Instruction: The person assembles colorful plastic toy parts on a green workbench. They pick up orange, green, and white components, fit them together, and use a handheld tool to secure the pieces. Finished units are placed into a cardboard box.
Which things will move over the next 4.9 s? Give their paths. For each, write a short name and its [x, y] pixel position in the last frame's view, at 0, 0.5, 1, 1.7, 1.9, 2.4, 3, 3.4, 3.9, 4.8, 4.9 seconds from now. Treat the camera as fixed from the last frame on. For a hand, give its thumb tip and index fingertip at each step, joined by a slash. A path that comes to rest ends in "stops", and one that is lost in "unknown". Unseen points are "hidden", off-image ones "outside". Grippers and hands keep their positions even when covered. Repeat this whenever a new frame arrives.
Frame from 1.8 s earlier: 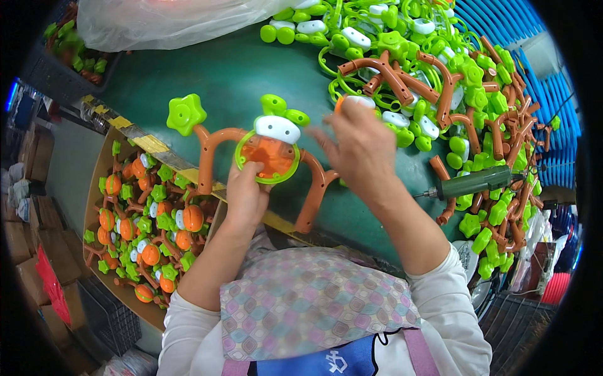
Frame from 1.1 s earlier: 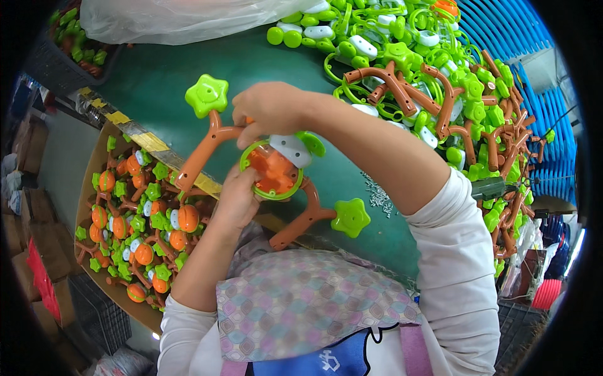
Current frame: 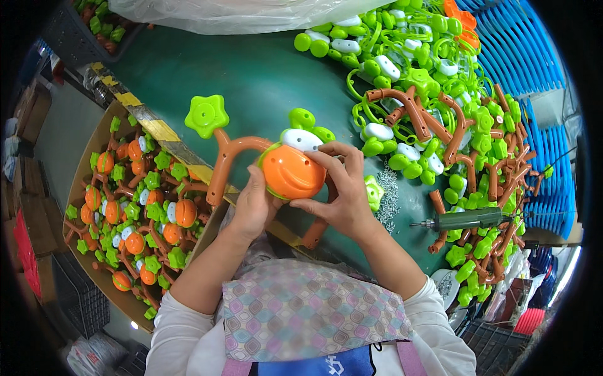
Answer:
toy assembly with green ring, brown branches and stars: [290, 167] [299, 172] [316, 184] [317, 182] [327, 182] [325, 183] [324, 184] [325, 183] [324, 184] [328, 186] [328, 187]
orange dome shell: [293, 172] [297, 174] [313, 184] [313, 182] [322, 183] [321, 183] [321, 184] [321, 184] [320, 185] [324, 187] [324, 188]
dark green electric screwdriver: [468, 219] [468, 219] [468, 219] [468, 219] [468, 219] [468, 219] [468, 219] [468, 219] [464, 220] [447, 222] [441, 223]
left hand: [248, 163]/[283, 151] [294, 164]/[291, 147] [319, 170]/[310, 163] [322, 173]/[314, 159] [333, 173]/[321, 159] [331, 172]/[319, 160] [331, 176]/[320, 162] [331, 178]/[320, 162] [329, 178]/[316, 161] [336, 180]/[321, 167] [337, 181]/[323, 166]
right hand: [295, 203]/[310, 152] [311, 183]/[314, 145] [314, 170]/[310, 129] [384, 207]/[387, 199] [374, 213]/[375, 211] [369, 209]/[372, 206] [333, 213]/[334, 207] [328, 210]/[340, 201] [486, 228]/[480, 216] [432, 253]/[415, 182] [412, 248]/[397, 186]

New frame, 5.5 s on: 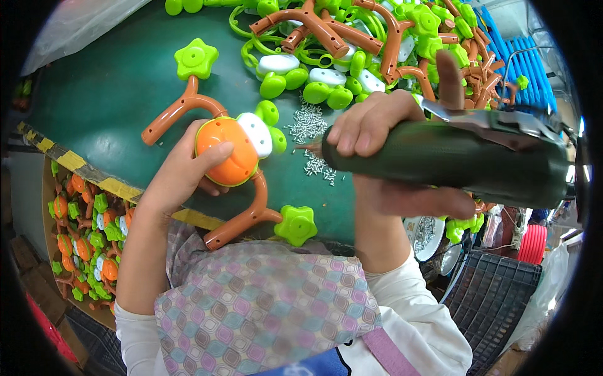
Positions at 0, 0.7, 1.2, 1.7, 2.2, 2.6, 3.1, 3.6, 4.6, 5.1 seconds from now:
toy assembly with green ring, brown branches and stars: [232, 149] [240, 144] [232, 144] [228, 155] [238, 167] [233, 148] [224, 145] [226, 142] [227, 150] [219, 141]
orange dome shell: [227, 151] [234, 146] [228, 146] [224, 158] [236, 169] [230, 148] [219, 147] [222, 145] [225, 152] [215, 146]
dark green electric screwdriver: [443, 158] [414, 140] [389, 136] [320, 94] [305, 94] [419, 119] [388, 141] [399, 133] [323, 55] [424, 111]
left hand: [233, 142]/[226, 132] [250, 172]/[249, 153] [227, 168]/[223, 146] [259, 172]/[222, 114] [254, 169]/[225, 113] [252, 173]/[214, 116] [235, 181]/[219, 126] [232, 164]/[231, 154] [243, 167]/[225, 120] [232, 164]/[216, 119]
right hand: [474, 227]/[397, 62] [478, 187]/[405, 59] [461, 215]/[345, 52] [286, 170]/[211, 84] [277, 176]/[197, 98] [446, 212]/[298, 26] [418, 177]/[326, 103] [458, 203]/[348, 56] [301, 116]/[236, 72] [440, 146]/[357, 40]

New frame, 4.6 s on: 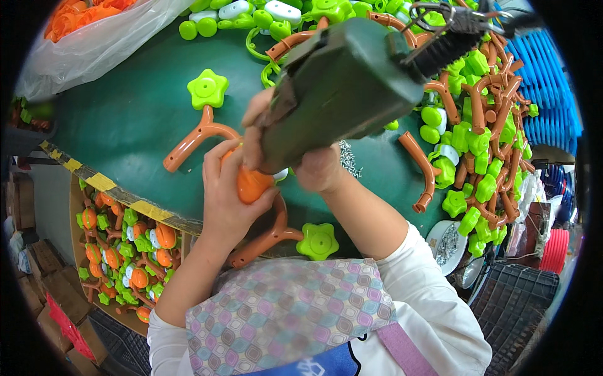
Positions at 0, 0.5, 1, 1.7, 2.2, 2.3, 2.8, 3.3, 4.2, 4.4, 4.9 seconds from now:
toy assembly with green ring, brown branches and stars: [253, 177] [245, 169] [263, 172] [260, 175] [241, 173] [247, 173] [251, 178] [256, 176] [125, 206] [93, 251] hidden
orange dome shell: [251, 179] [241, 173] [262, 180] [248, 177] [238, 175] [245, 175] [249, 179] [253, 177] [123, 213] [92, 256] hidden
dark green electric screwdriver: [334, 94] [443, 148] [442, 138] [458, 153] [274, 129] [262, 111] [240, 110] [195, 101] [478, 155] [450, 147] [456, 136]
left hand: [269, 190]/[248, 149] [258, 188]/[240, 148] [278, 180]/[274, 156] [283, 166]/[285, 155] [249, 174]/[214, 138] [260, 182]/[219, 143] [266, 189]/[230, 152] [275, 192]/[235, 152] [115, 234]/[114, 207] [98, 264]/[103, 253] [173, 167]/[172, 152]
right hand: [314, 163]/[253, 111] [445, 191]/[369, 71] [472, 172]/[407, 89] [481, 204]/[395, 79] [433, 242]/[291, 48] [447, 215]/[298, 44] [362, 241]/[248, 79] [330, 185]/[227, 97] [507, 157]/[468, 115] [461, 134]/[443, 122] [308, 46]/[304, 34]

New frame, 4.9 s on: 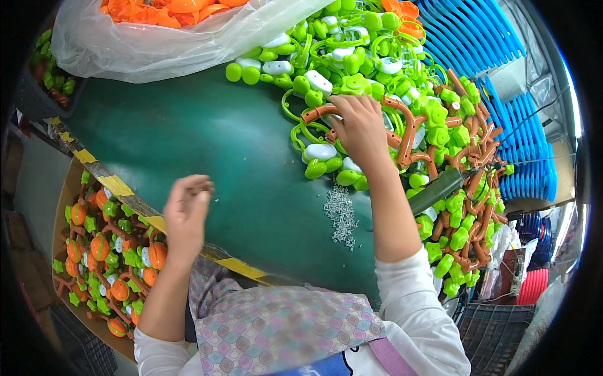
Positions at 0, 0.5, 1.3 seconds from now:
brown branch piece with green star: [341, 112] [288, 185] [276, 228]
left hand: [203, 193]/[205, 180] [274, 160]/[278, 134] [241, 248]/[255, 245]
right hand: [333, 116]/[333, 105] [287, 173]/[273, 171] [278, 240]/[274, 223]

